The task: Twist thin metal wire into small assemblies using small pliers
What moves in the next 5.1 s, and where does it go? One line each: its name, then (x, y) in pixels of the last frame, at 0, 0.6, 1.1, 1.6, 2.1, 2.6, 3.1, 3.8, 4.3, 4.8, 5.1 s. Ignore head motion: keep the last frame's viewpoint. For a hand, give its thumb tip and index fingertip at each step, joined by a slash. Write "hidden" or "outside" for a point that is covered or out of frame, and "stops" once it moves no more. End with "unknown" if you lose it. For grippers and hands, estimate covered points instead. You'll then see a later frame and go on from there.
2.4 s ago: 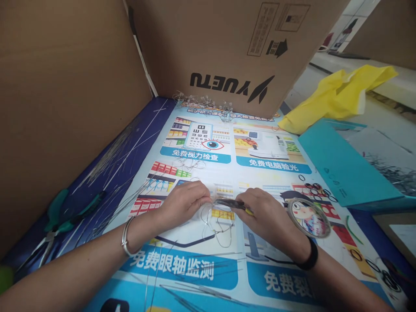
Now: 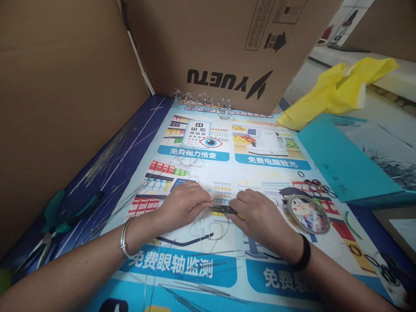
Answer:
left hand: (210, 202)/(209, 205) (205, 203)/(208, 212) (205, 200)/(209, 208) (206, 198)/(210, 202) (206, 202)/(214, 210) (207, 205)/(213, 214) (209, 205)/(212, 212) (208, 204)/(207, 211) stops
right hand: (230, 212)/(236, 213) (230, 213)/(235, 214) (231, 215)/(237, 214) (232, 220)/(237, 218) (232, 217)/(238, 216) (231, 219)/(235, 218) (230, 218)/(234, 217) stops

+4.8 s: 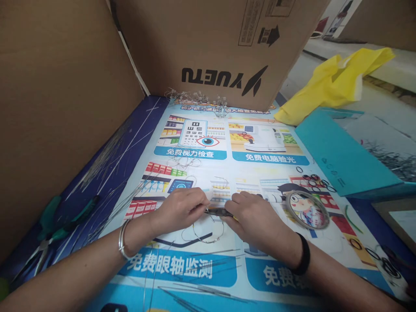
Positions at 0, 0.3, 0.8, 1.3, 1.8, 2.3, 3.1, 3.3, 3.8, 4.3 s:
yellow-handled small pliers: (225, 212) (225, 212) (225, 212) (225, 212) (225, 212) (225, 212) (230, 216) (227, 216) (222, 223) (228, 212)
thin looped wire assembly: (207, 222) (207, 222) (208, 222) (208, 222) (208, 222) (207, 222) (198, 215) (193, 213) (197, 224) (210, 224)
left hand: (204, 203)/(205, 209) (205, 202)/(205, 209) (206, 203)/(205, 210) (205, 204)/(203, 211) (206, 206)/(206, 211) (206, 206)/(206, 211) (199, 198)/(201, 201) (195, 196)/(196, 197) (196, 207)/(199, 210) (205, 202)/(204, 209)
right hand: (226, 215)/(231, 215) (226, 215)/(231, 215) (227, 216)/(231, 216) (225, 216)/(230, 215) (225, 217)/(230, 216) (225, 217)/(230, 215) (231, 218)/(235, 216) (227, 220)/(231, 218) (228, 222)/(231, 225) (237, 213)/(238, 217)

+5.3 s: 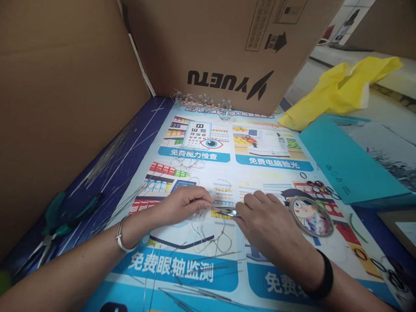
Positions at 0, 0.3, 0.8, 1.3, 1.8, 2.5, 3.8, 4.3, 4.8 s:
yellow-handled small pliers: (232, 212) (232, 213) (235, 204) (237, 202) (235, 202) (235, 202) (235, 202) (235, 202) (241, 200)
left hand: (209, 203)/(209, 209) (209, 203)/(208, 208) (210, 199)/(209, 205) (210, 198)/(210, 205) (213, 199)/(214, 206) (213, 202)/(213, 211) (217, 207)/(214, 215) (215, 200)/(213, 209) (209, 196)/(209, 200)
right hand: (238, 213)/(241, 217) (237, 215)/(239, 218) (238, 207)/(242, 206) (234, 208)/(233, 209) (231, 210)/(231, 213) (238, 208)/(232, 212) (230, 216)/(227, 221) (228, 212)/(225, 214) (246, 205)/(238, 201)

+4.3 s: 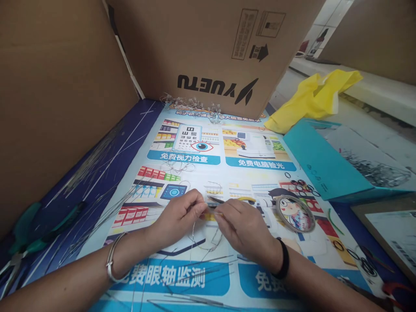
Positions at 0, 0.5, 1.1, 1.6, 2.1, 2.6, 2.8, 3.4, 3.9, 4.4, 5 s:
yellow-handled small pliers: (224, 203) (231, 202) (231, 198) (228, 197) (222, 201) (219, 205) (218, 206) (219, 209) (217, 211) (217, 213) (212, 213)
thin looped wire assembly: (207, 223) (200, 219) (202, 214) (202, 208) (197, 207) (200, 214) (199, 214) (202, 216) stops
left hand: (205, 203)/(203, 213) (199, 199)/(199, 204) (196, 194)/(197, 200) (194, 190)/(195, 194) (195, 189)/(194, 193) (198, 196)/(197, 201) (198, 197)/(198, 203) (199, 198)/(196, 204) (200, 200)/(195, 205) (200, 200)/(196, 204) (201, 197)/(197, 202)
right hand: (218, 215)/(216, 216) (236, 207)/(228, 202) (244, 208)/(237, 204) (230, 202)/(232, 201) (227, 207)/(230, 206) (226, 212)/(227, 211) (226, 214)/(227, 212) (225, 215)/(230, 213) (223, 215)/(227, 214) stops

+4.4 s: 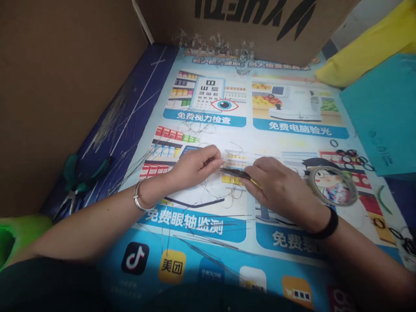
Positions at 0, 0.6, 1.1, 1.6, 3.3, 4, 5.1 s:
thin looped wire assembly: (223, 180) (222, 178) (223, 178) (222, 177) hidden (222, 169) (219, 168)

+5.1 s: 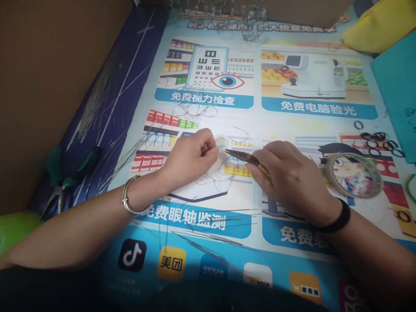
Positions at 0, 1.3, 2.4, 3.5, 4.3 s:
left hand: (215, 150)/(213, 155) (218, 150)/(227, 151) (214, 148)/(219, 151) (218, 148)/(220, 153) (218, 150)/(218, 158)

